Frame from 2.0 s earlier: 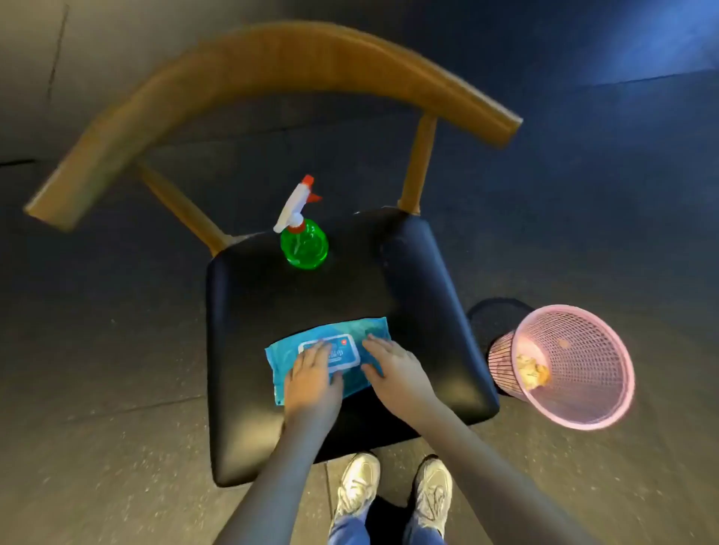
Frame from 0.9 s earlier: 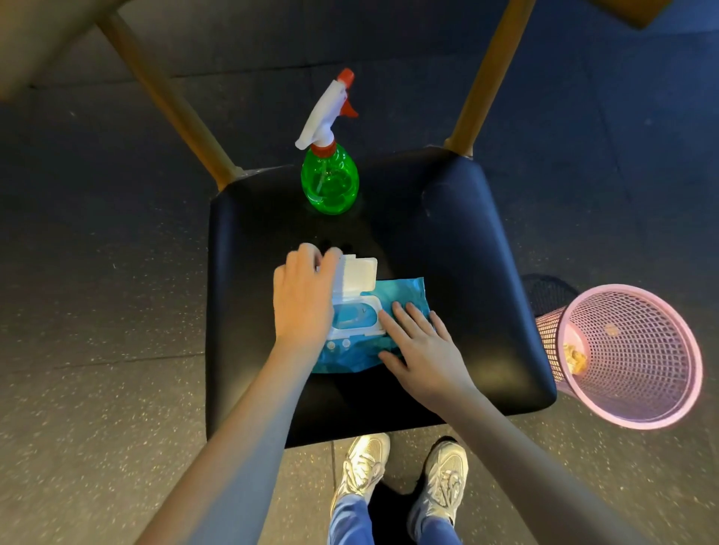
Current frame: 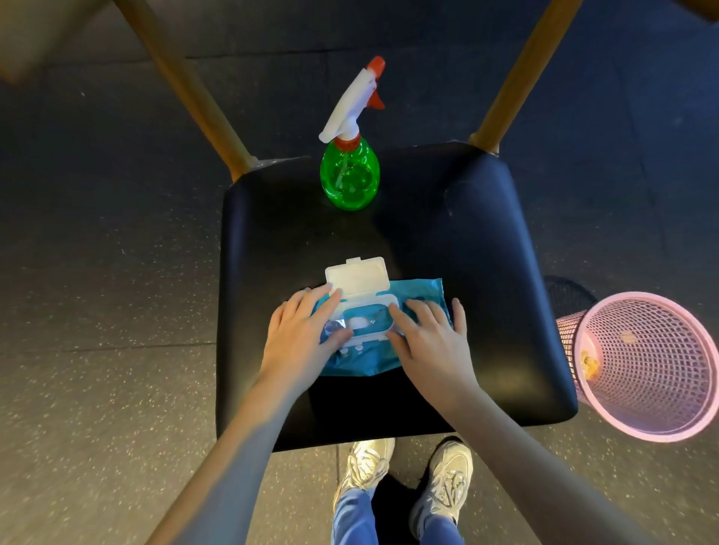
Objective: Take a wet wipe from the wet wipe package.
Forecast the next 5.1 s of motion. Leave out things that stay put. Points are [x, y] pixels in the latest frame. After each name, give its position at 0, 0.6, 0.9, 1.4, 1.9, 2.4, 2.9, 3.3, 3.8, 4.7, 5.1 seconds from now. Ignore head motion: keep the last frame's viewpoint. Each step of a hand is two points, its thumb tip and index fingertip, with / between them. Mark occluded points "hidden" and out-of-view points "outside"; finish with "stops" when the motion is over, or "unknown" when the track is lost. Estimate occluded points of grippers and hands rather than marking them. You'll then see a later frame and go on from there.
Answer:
blue wet wipe package with white flip lid: [368, 325] [374, 328] [371, 328] [372, 330] [382, 334] stops
white wet wipe: hidden hidden hidden hidden [367, 332] [374, 332] [377, 332] [377, 331] [382, 333] [397, 320] [401, 312]
left hand: [349, 323]/[340, 285] [351, 326]/[337, 283] [351, 327]/[338, 286] [351, 331]/[337, 293] [364, 336]/[356, 295] [377, 336]/[367, 295] [384, 334]/[367, 297] [386, 334]/[367, 297] [388, 338]/[369, 299] [387, 331]/[384, 329] [387, 311]/[383, 319]
right hand: [388, 327]/[387, 296] [359, 332]/[368, 327] [369, 344]/[373, 340] [366, 341]/[375, 335] [372, 337]/[387, 345] [371, 327]/[378, 325] [382, 332]/[387, 330] [390, 347]/[390, 343] [401, 326]/[400, 332] [407, 316]/[409, 314] [406, 311]/[404, 307]

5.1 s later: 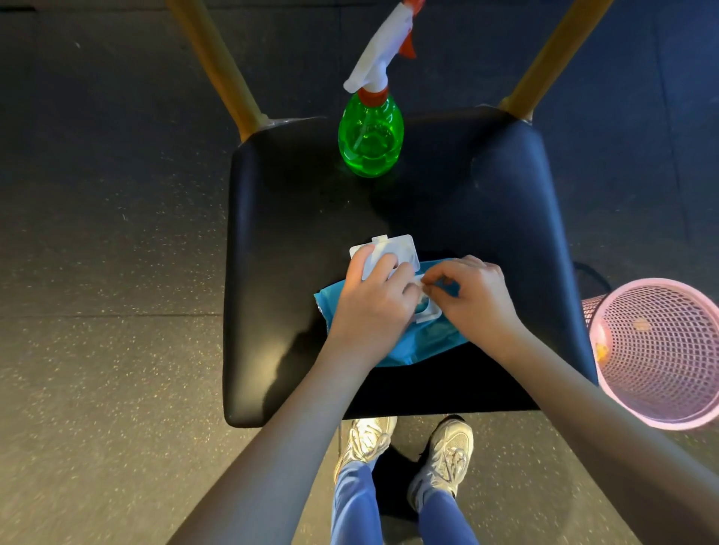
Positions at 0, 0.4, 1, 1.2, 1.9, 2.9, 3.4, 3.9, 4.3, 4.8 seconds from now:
white wet wipe: [419, 288] [417, 286] [398, 282] [395, 280] [376, 243] [298, 294] [298, 294] [298, 294] [298, 294] [303, 277]
left hand: [406, 286]/[401, 294] [403, 282]/[397, 292] [388, 270]/[397, 278] [375, 266]/[389, 274] [346, 221]/[363, 225] [399, 290]/[389, 286] [385, 289]/[382, 285] [399, 311]/[396, 297] [389, 320]/[388, 298] [313, 284]/[289, 261]
right hand: [424, 287]/[422, 283] [427, 294]/[427, 285] [415, 284]/[409, 286] [419, 291]/[414, 300] [399, 321]/[394, 313] [424, 317]/[409, 288] [414, 337]/[403, 314] [417, 298]/[414, 262] [418, 275]/[415, 240] [410, 357]/[402, 331]

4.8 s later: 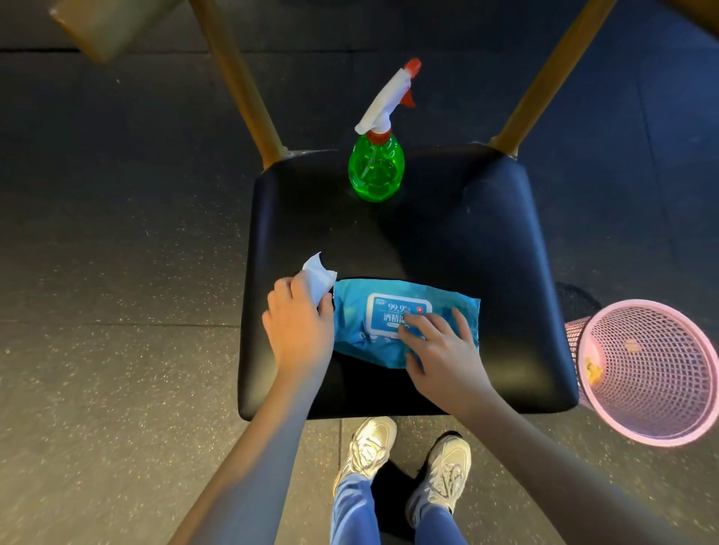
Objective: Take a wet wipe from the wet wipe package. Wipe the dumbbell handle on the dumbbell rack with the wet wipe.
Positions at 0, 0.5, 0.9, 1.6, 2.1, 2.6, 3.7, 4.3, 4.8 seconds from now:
white wet wipe: [315, 285] [348, 300] [701, 416] hidden hidden hidden outside outside outside
left hand: [323, 291]/[303, 271] [338, 299]/[339, 297] [697, 396]/[691, 389] unknown
right hand: [407, 360]/[400, 337] [447, 348]/[435, 319] outside unknown

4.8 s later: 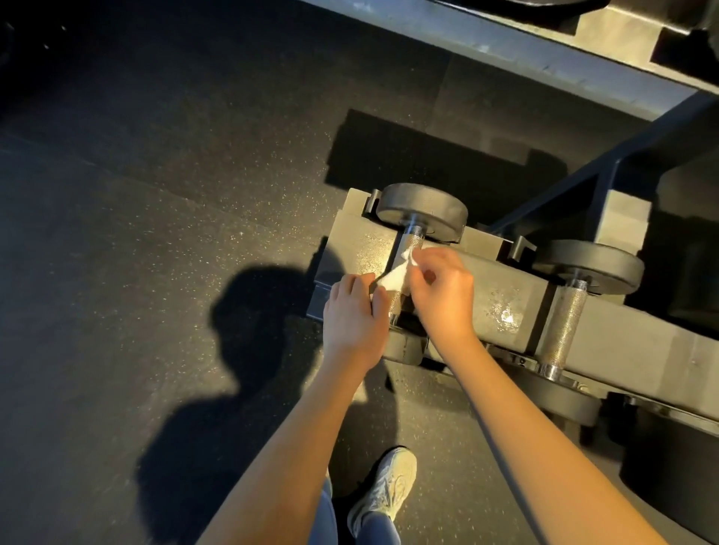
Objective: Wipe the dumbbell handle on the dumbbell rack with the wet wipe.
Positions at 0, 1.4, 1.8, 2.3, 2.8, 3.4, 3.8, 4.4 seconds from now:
white wet wipe: [399, 275] [405, 257] [419, 254] [417, 243] [411, 254] [397, 290] [402, 266] [405, 254]
left hand: [379, 286]/[376, 283] [377, 288]/[376, 280] [377, 289]/[370, 271] [378, 289]/[373, 272] [377, 289]/[375, 276] [379, 291]/[375, 272] [373, 293]/[369, 273] [363, 280]/[360, 254]
right hand: [416, 264]/[412, 257] [396, 257]/[415, 254] [432, 254]/[423, 247] [428, 250]/[421, 249] [420, 256]/[413, 258] [400, 298]/[397, 297] [407, 277]/[404, 269] [417, 248]/[416, 241]

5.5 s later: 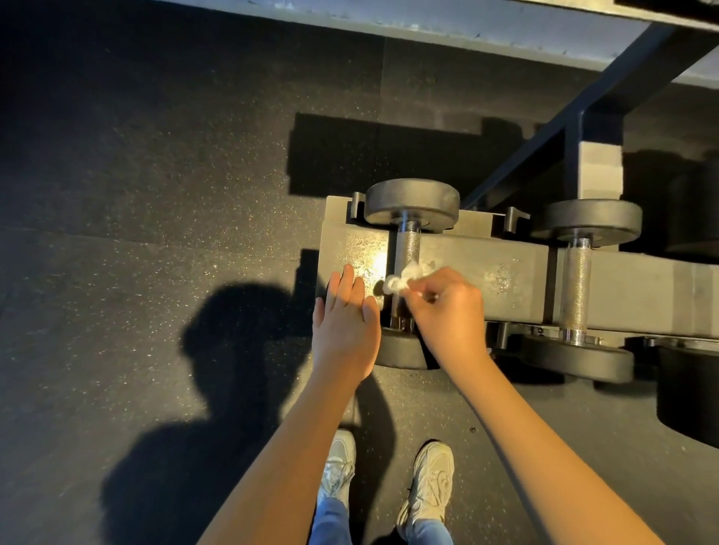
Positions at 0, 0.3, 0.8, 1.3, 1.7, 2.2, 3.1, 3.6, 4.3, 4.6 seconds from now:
white wet wipe: [407, 278] [400, 270] [397, 273] [401, 240] [408, 250] [405, 236] [397, 245] [394, 283] [394, 271] [410, 288]
left hand: [367, 294]/[363, 274] [368, 295]/[363, 273] [397, 281]/[404, 291] [394, 239]/[398, 250] [404, 244]/[405, 248] [395, 234]/[399, 252] [395, 245]/[400, 260] [392, 286]/[392, 298] [392, 271]/[391, 281] [409, 289]/[412, 293]
right hand: [406, 290]/[410, 287] [406, 273]/[410, 274] [414, 280]/[407, 270] [418, 282]/[423, 261] [426, 282]/[419, 273] [431, 287]/[418, 278] [419, 300]/[414, 282] [421, 303]/[417, 284] [423, 300]/[408, 287] [421, 289]/[407, 278]

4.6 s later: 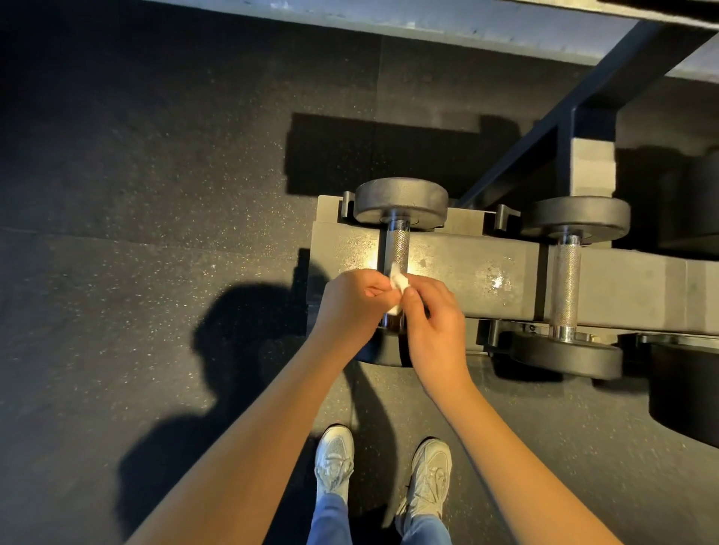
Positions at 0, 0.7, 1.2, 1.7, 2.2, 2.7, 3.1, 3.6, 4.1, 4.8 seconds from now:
white wet wipe: [398, 287] [399, 258] [401, 243] [398, 247] [398, 262] [398, 245] [393, 269] [390, 300] [389, 260] [391, 262]
left hand: [397, 288]/[400, 292] [381, 214]/[373, 185] [377, 219]/[374, 182] [376, 217]/[375, 178] [376, 216]/[375, 178] [376, 217]/[375, 176] [376, 216]/[376, 177] [376, 226]/[374, 185] [388, 252]/[390, 233] [390, 260]/[386, 269]
right hand: [408, 288]/[395, 277] [406, 252]/[405, 248] [409, 240]/[406, 242] [403, 241]/[403, 243] [401, 252]/[402, 257] [405, 236]/[404, 238] [405, 260]/[401, 258] [399, 303]/[396, 299] [413, 270]/[409, 254] [414, 289]/[408, 280]

